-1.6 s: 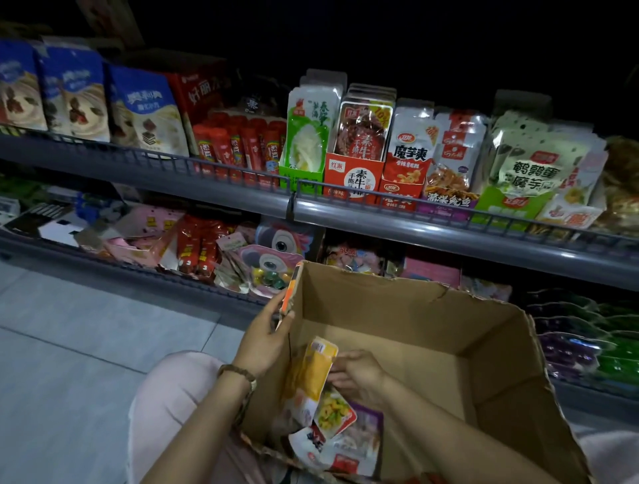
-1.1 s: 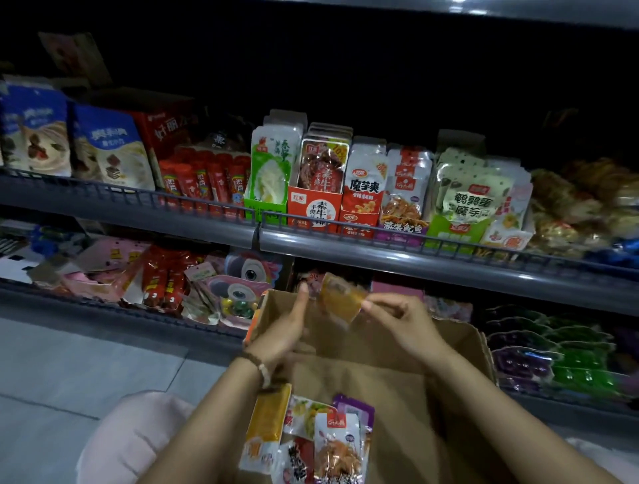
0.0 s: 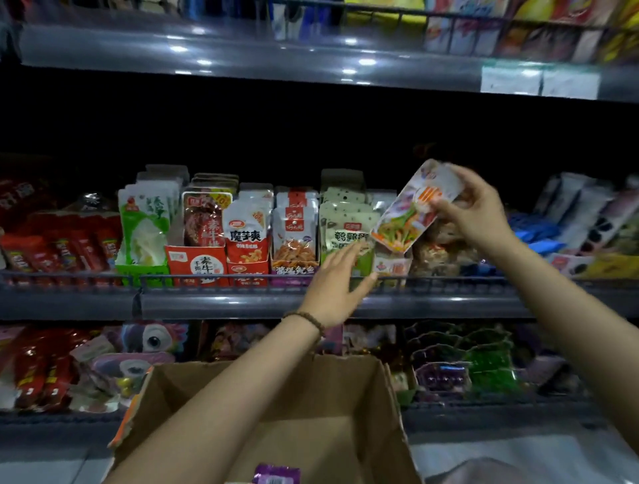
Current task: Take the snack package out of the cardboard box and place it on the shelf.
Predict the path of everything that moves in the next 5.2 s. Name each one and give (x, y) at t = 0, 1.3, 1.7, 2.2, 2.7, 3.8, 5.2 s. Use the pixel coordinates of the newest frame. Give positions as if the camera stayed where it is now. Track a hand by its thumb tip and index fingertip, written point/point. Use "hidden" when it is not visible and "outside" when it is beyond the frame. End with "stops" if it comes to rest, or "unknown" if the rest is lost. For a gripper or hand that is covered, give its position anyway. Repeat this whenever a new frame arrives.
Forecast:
white and orange vegetable snack packet: (417, 207) (391, 237) stops
purple and white squid snack packet: hidden outside outside (248, 370) (300, 203) (283, 253) (283, 253)
purple and white squid snack packet: (277, 476) (277, 476) (277, 476) (277, 476) (277, 476) (277, 476) (241, 405)
left hand: (378, 274)/(364, 238) outside (241, 474)/(240, 477) (235, 339)/(243, 336) (274, 266)/(269, 234) (249, 390)/(249, 352) (233, 384)/(238, 362)
right hand: (433, 203)/(441, 168) outside (270, 457)/(272, 464) (279, 333)/(275, 331) (313, 186)/(312, 169) (278, 360)/(275, 352) (241, 420)/(234, 399)

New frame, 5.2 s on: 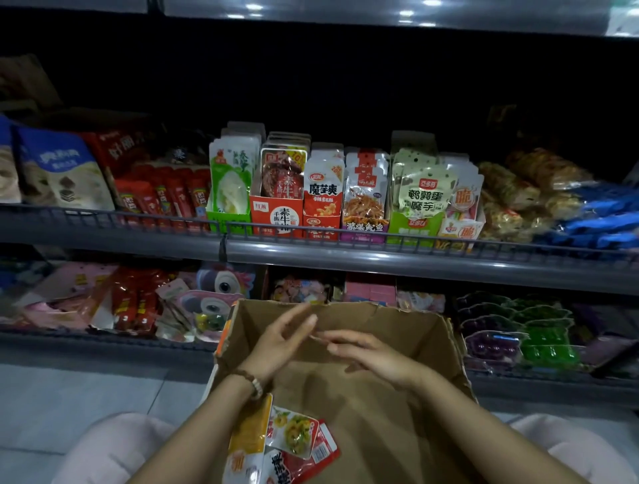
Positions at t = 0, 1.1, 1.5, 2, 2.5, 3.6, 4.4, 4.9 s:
purple and white squid snack packet: (319, 337) (385, 159) (365, 200) (364, 205) stops
red and white konjac snack packet: (298, 461) (298, 461) (298, 461) (298, 461) (298, 461) (317, 346) (332, 267) (328, 177)
left hand: (313, 319)/(314, 303) (359, 227)/(344, 192) (360, 242)/(351, 206) (344, 270)/(336, 235) (292, 388)/(286, 375) (306, 328)/(318, 340) (302, 267)/(308, 263) (327, 234)/(317, 206)
right hand: (325, 347)/(314, 331) (406, 137)/(397, 119) (373, 178)/(366, 166) (365, 194)/(359, 175) (345, 413)/(348, 408) (327, 334)/(322, 306) (348, 255)/(347, 225) (345, 170)/(337, 134)

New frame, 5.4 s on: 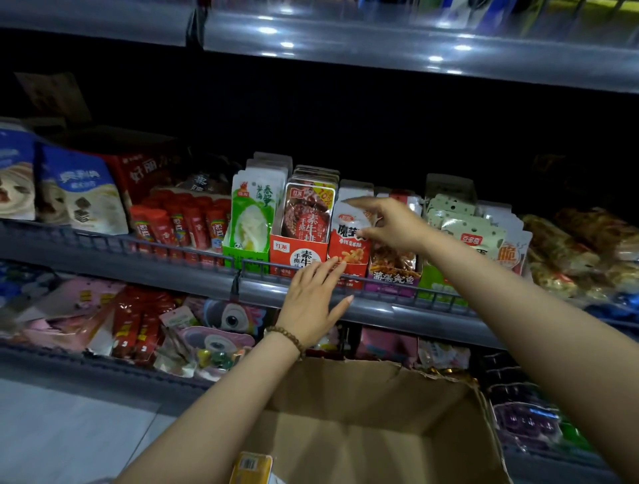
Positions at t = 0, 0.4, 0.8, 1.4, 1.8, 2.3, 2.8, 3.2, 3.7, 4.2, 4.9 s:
white and pink snack packet with yellow food picture: outside outside outside outside (342, 454) (452, 377) (553, 235) (504, 260) (511, 264) stops
white and orange vegetable snack packet: (252, 469) (252, 469) (252, 469) (252, 469) (252, 469) (252, 469) (252, 469) (252, 469) (252, 469) (252, 469) outside
left hand: (352, 292)/(344, 255) (351, 296)/(343, 257) (329, 377)/(329, 345) outside/(256, 466) (321, 447)/(318, 464) (438, 360)/(439, 369) (494, 290)/(489, 257) (474, 313)/(484, 273) (397, 380)/(388, 333) (238, 417)/(228, 378) (243, 406)/(235, 381)
right hand: (357, 230)/(347, 195) (356, 233)/(345, 197) (364, 330)/(370, 305) outside (362, 460)/(363, 461) (458, 374)/(459, 303) (564, 243)/(582, 190) (510, 268)/(504, 221) (478, 350)/(477, 322) outside (290, 467)/(289, 470)

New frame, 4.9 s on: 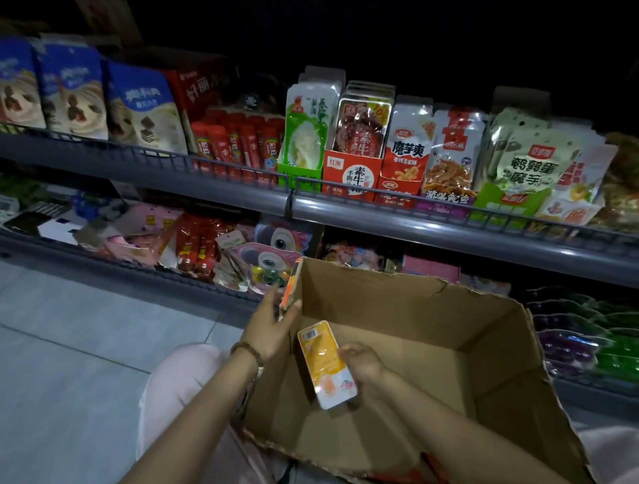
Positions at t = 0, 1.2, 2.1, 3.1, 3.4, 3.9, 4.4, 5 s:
white and orange vegetable snack packet: (326, 364) (485, 261) (588, 171) stops
red and white konjac snack packet: hidden hidden hidden outside outside (437, 393) (415, 339) (433, 134)
red and white konjac snack packet: hidden hidden hidden (398, 481) (375, 478) (390, 429) (407, 409) (407, 409)
white and orange vegetable snack packet: hidden hidden hidden hidden hidden (439, 463) (464, 368) (464, 368)
left hand: (301, 300)/(293, 282) (463, 256)/(471, 267) (495, 250)/(475, 210) (395, 432)/(379, 459) (380, 435)/(349, 454) (378, 362)/(378, 369) (385, 310)/(385, 314) (370, 203)/(368, 190)
right hand: (337, 358)/(338, 359) (523, 255)/(513, 261) (590, 177)/(602, 129) (430, 460)/(438, 469) outside/(427, 481) (431, 366)/(429, 370) (417, 346)/(413, 341) (446, 139)/(457, 122)

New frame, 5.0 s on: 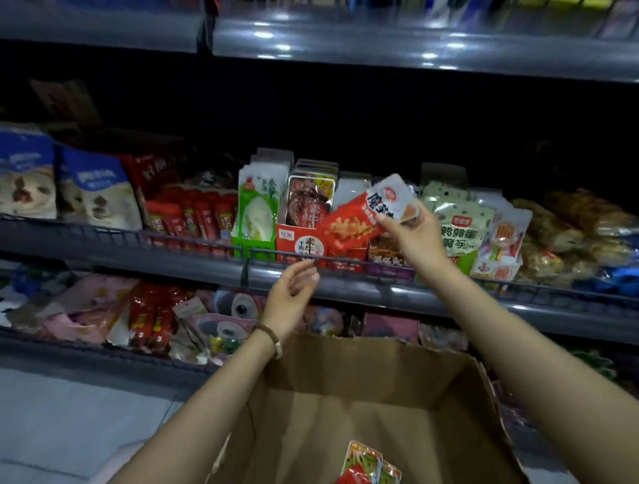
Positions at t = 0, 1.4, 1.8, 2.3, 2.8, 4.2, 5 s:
red and white konjac snack packet: (366, 214) (350, 225) stops
red and white konjac snack packet: (353, 477) (353, 477) (353, 477) outside (364, 378) (355, 214) (373, 214)
left hand: (318, 275)/(317, 261) (357, 280)/(346, 243) (341, 394)/(342, 386) outside (333, 362)/(330, 352) (361, 277)/(342, 239) (365, 270)/(345, 237)
right hand: (378, 216)/(385, 203) (354, 225)/(364, 212) (372, 418)/(370, 412) outside (375, 389)/(369, 381) (361, 217)/(366, 226) (379, 219)/(392, 238)

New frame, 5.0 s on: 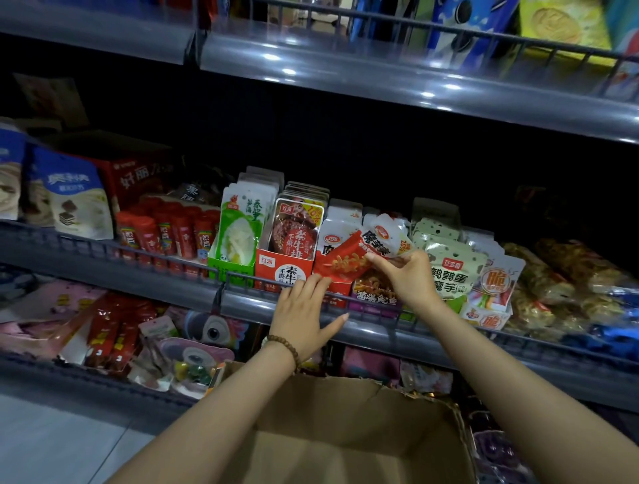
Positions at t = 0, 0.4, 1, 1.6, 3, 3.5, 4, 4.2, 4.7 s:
red and white konjac snack packet: (360, 250) (341, 248) (336, 259) stops
white and orange vegetable snack packet: outside outside outside outside (572, 267) (495, 289) stops
left hand: (347, 308)/(329, 269) (344, 313)/(328, 269) (332, 370)/(323, 329) outside (479, 326)/(472, 288) (458, 343)/(472, 302) (351, 423)/(362, 403) (292, 473)/(307, 467) outside
right hand: (366, 254)/(379, 275) (346, 249)/(361, 254) (361, 324)/(365, 308) outside (575, 261)/(583, 255) (484, 291)/(493, 286) (438, 395)/(436, 376) outside outside

